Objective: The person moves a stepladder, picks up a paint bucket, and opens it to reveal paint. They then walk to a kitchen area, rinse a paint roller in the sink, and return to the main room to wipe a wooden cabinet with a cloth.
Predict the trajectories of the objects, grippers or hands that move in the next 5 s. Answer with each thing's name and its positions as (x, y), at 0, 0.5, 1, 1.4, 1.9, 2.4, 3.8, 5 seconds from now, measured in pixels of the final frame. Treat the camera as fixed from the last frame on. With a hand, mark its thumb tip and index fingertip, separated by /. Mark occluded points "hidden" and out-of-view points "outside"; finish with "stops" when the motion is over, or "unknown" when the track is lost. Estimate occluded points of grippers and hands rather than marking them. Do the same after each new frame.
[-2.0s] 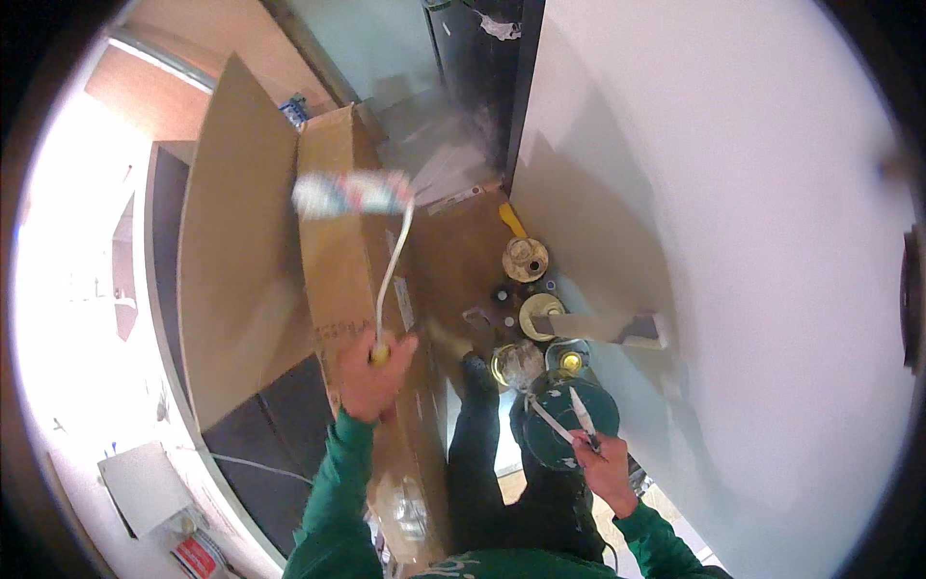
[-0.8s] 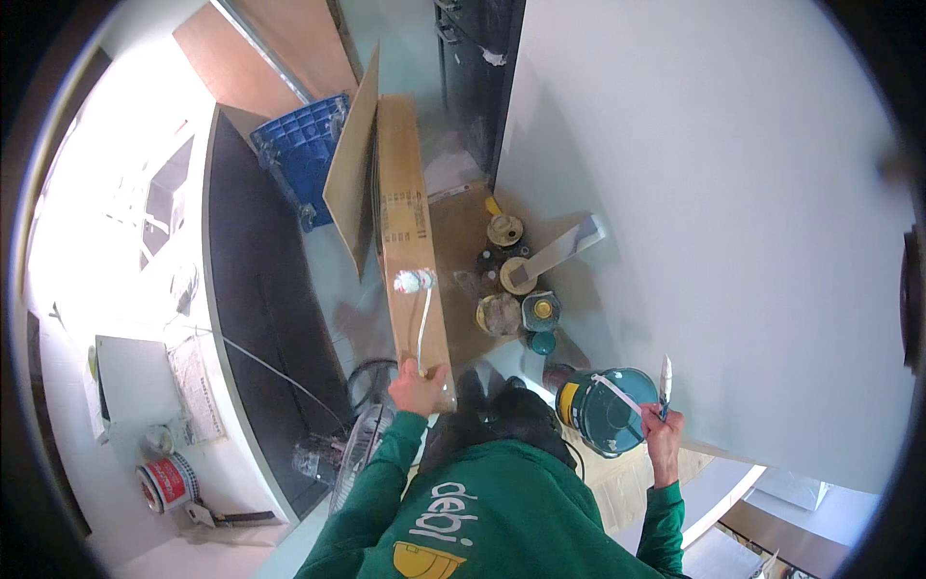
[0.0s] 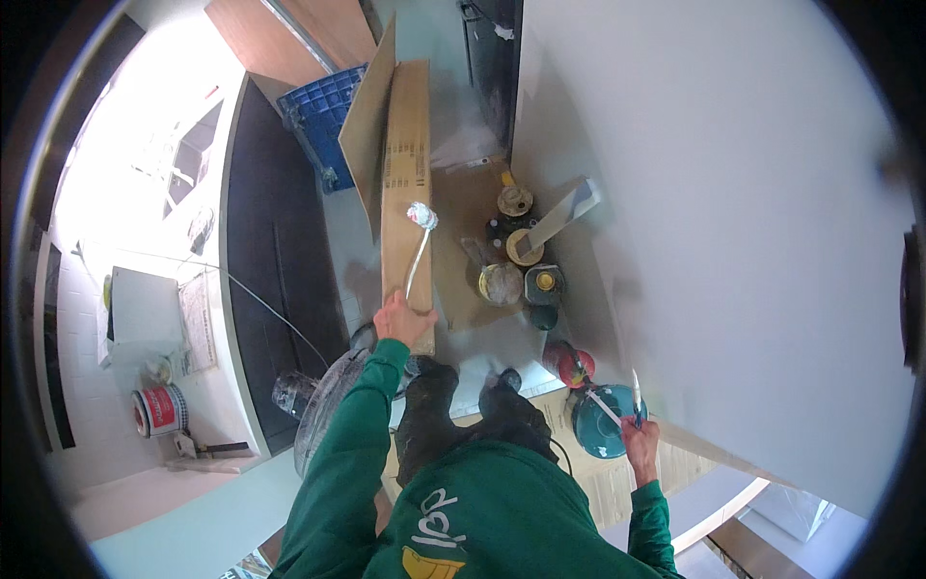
small paint roller: (420, 252) (445, 234) (474, 218) (496, 217) (541, 249) (432, 296) (653, 495) (825, 421)
green paint bucket with lid: (606, 420) (604, 411) (591, 417) (590, 434) (587, 463) (593, 468) (497, 563) (769, 533)
small paintbrush: (638, 400) (628, 396) (612, 404) (615, 426) (618, 454) (619, 463) outside (784, 548)
large cardboard box with plywood sheets: (405, 210) (417, 192) (432, 181) (457, 183) (481, 228) (496, 225) (496, 225) hidden
left hand: (434, 313)/(402, 302) (457, 299)/(428, 288) (483, 286)/(454, 276) (499, 279)/(477, 270) (518, 298)/(507, 302) (440, 348)/(426, 350) (632, 491)/(622, 481) (816, 429)/(807, 427)
right hand: (625, 421)/(620, 422) (620, 417)/(618, 419) (607, 423)/(608, 428) (605, 444)/(604, 447) (605, 475)/(602, 477) (607, 482)/(601, 486) (498, 578)/(495, 576) (774, 545)/(773, 546)

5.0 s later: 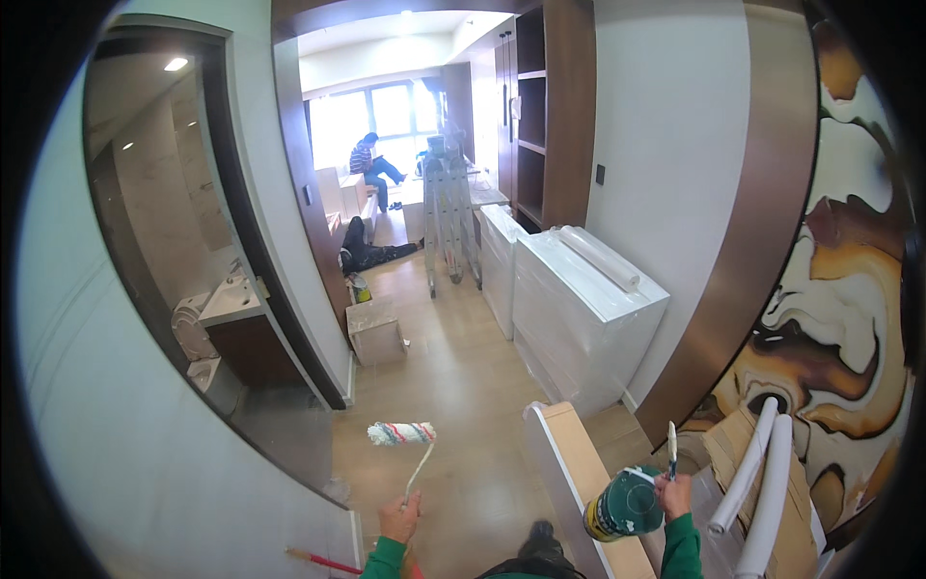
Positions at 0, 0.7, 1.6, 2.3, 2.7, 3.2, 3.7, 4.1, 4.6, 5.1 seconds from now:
small paint roller: (421, 459) hidden (394, 294) (422, 238) (442, 218) (462, 189) (502, 183) (497, 193) stops
green paint bucket with lid: (627, 505) (537, 319) (497, 207) stops
small paintbrush: (671, 450) (556, 274) (505, 178) (512, 173) (509, 178) (495, 190) (506, 206) (501, 242) (494, 279) (463, 319)
left hand: (417, 497)/(415, 509) (398, 467)/(398, 480) (394, 309)/(389, 316) (414, 246)/(410, 252) (435, 223)/(431, 229) (458, 196)/(457, 200) (490, 186)/(487, 190) (492, 194)/(489, 199) (480, 194)/(477, 199) (499, 278)/(499, 279)
right hand: (657, 483)/(657, 487) (549, 292)/(548, 296) (500, 188)/(500, 189) (505, 181)/(504, 183) (503, 184)/(502, 187) (491, 193)/(492, 194) (498, 207)/(499, 207) (490, 243)/(494, 242) (484, 277)/(488, 278) (464, 311)/(467, 314)

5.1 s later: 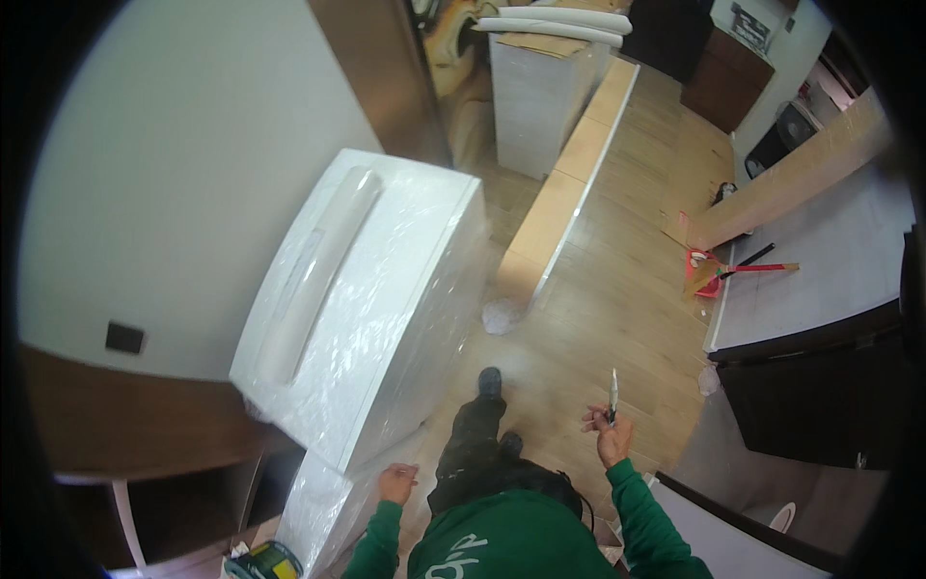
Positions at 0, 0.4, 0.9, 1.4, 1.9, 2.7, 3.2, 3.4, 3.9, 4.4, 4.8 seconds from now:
small paintbrush: (612, 397) (567, 368) (507, 366) (508, 362) (615, 368) hidden hidden hidden hidden hidden hidden
white cloth rag: (499, 316) (499, 316) (499, 316) (506, 330) (537, 236) outside hidden (125, 548) (126, 479) (119, 539) (91, 429)
left hand: (416, 473)/(410, 475) (484, 390)/(471, 399) (482, 353)/(473, 357) (495, 343)/(486, 340) (528, 289)/(526, 278) outside/(320, 562) unknown
right hand: (598, 411)/(591, 409) (559, 380)/(557, 379) (515, 378)/(515, 359) (514, 367)/(513, 352) (603, 382)/(602, 380) (563, 427)/(558, 425) (556, 450)/(549, 445) (557, 463)/(556, 452) (534, 466)/(543, 453) (535, 472)/(541, 462) (533, 479)/(538, 469)

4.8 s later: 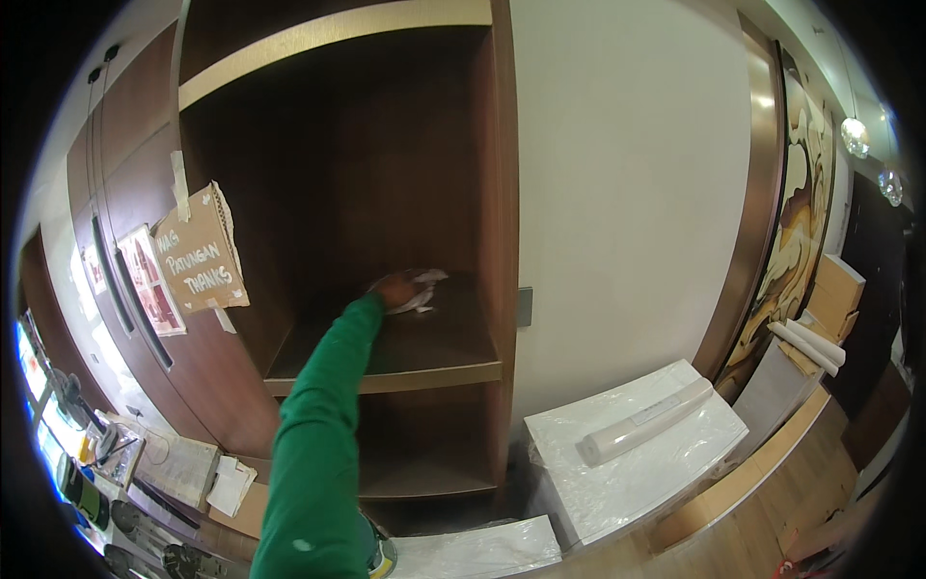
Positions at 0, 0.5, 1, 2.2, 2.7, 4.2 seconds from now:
white cloth rag: (414, 291) (410, 447) (500, 419) (492, 511) (488, 503) hidden
left hand: (428, 296)/(436, 279) (384, 412)/(420, 400) (503, 409)/(528, 400) (483, 503)/(478, 501) (475, 501)/(469, 499) outside

